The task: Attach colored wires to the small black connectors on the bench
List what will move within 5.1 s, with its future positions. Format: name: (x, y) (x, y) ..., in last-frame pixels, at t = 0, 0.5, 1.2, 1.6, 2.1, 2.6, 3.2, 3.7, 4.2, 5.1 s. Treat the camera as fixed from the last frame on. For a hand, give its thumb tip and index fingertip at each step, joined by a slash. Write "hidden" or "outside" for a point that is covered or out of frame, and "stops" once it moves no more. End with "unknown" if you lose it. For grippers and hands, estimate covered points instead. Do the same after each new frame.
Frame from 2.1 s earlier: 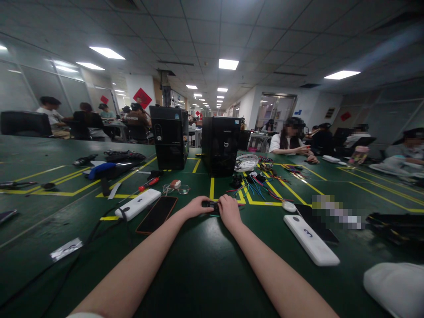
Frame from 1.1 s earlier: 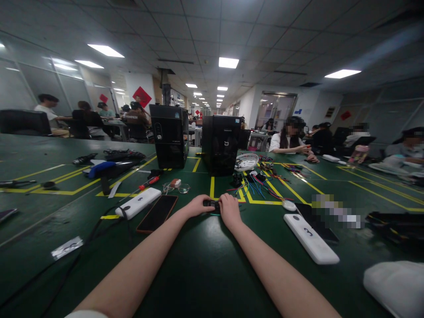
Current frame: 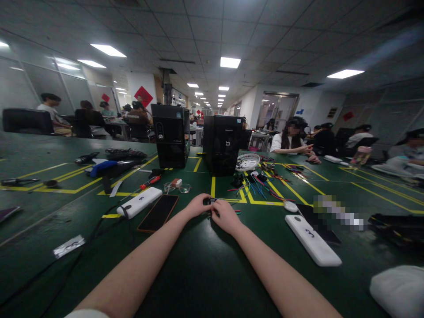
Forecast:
small black connector: (210, 203) (213, 205) (214, 205) (211, 201) (210, 200) (212, 201) (213, 201) (214, 203) (223, 205) (275, 206)
left hand: (213, 206)/(213, 199) (218, 210)/(221, 202) (219, 211)/(220, 204) (215, 205)/(214, 200) (213, 204)/(213, 198) (215, 204)/(213, 198) (215, 204)/(213, 198) (217, 208)/(217, 201) (218, 209)/(219, 194) (216, 207)/(219, 200)
right hand: (214, 212)/(212, 212) (220, 204)/(218, 202) (223, 201)/(220, 201) (219, 203)/(216, 203) (215, 213)/(213, 210) (221, 220)/(219, 215) (225, 217)/(221, 214) (223, 208)/(221, 203) (225, 211)/(226, 205) (274, 199)/(279, 201)

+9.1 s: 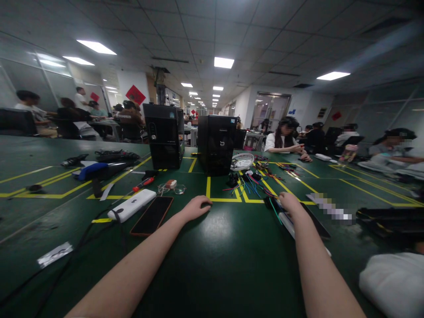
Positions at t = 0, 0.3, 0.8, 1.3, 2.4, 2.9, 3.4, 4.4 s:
small black connector: (270, 202) (270, 202) (270, 202) hidden (211, 205) (208, 204) (205, 204) (210, 207)
green wire: (275, 209) (275, 209) (275, 209) hidden hidden (236, 207) (228, 211) (210, 219)

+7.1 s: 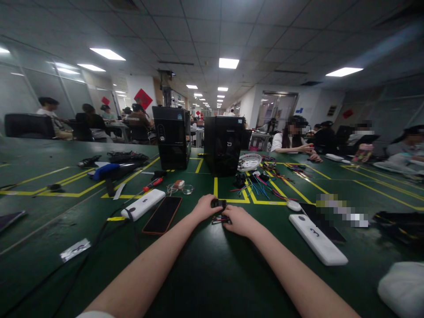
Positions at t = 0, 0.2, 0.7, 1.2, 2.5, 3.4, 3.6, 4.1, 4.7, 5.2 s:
small black connector: (219, 204) (219, 204) (222, 206) (264, 207) (280, 208) stops

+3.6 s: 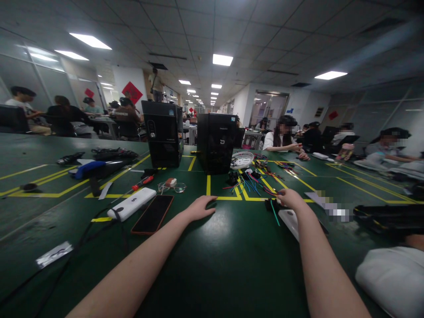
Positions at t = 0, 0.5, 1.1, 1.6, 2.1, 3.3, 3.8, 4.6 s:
red wire: hidden hidden hidden hidden (279, 221) (277, 218) (277, 218) (282, 199)
right hand: (277, 198)/(276, 197) (280, 201)/(277, 199) (279, 203)/(275, 204) (278, 201)/(274, 200) (281, 199)/(278, 199) (277, 198)/(278, 199) (275, 197)/(278, 199) (282, 182)/(283, 184)

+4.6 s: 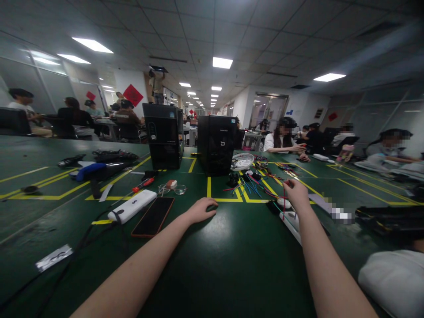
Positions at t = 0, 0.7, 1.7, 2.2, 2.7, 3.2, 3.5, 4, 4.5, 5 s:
small black connector: (273, 207) (273, 207) (273, 207) (273, 207) (273, 207) (218, 211) (216, 210) (213, 210) (217, 209) (216, 207)
red wire: (284, 201) hidden hidden hidden hidden hidden hidden hidden (244, 208) (244, 207)
left hand: (216, 212)/(219, 206) (216, 212)/(219, 206) (217, 212)/(219, 206) (217, 212)/(219, 206) (217, 212)/(220, 206) (220, 221)/(221, 202) (219, 217)/(218, 208) (210, 199)/(216, 203) (213, 199)/(216, 197) (213, 199)/(218, 195)
right hand: (284, 184)/(284, 185) (277, 198)/(276, 199) (279, 203)/(274, 202) (282, 202)/(279, 199) (281, 205)/(277, 205) (226, 210)/(222, 210) (222, 211)/(217, 210) stops

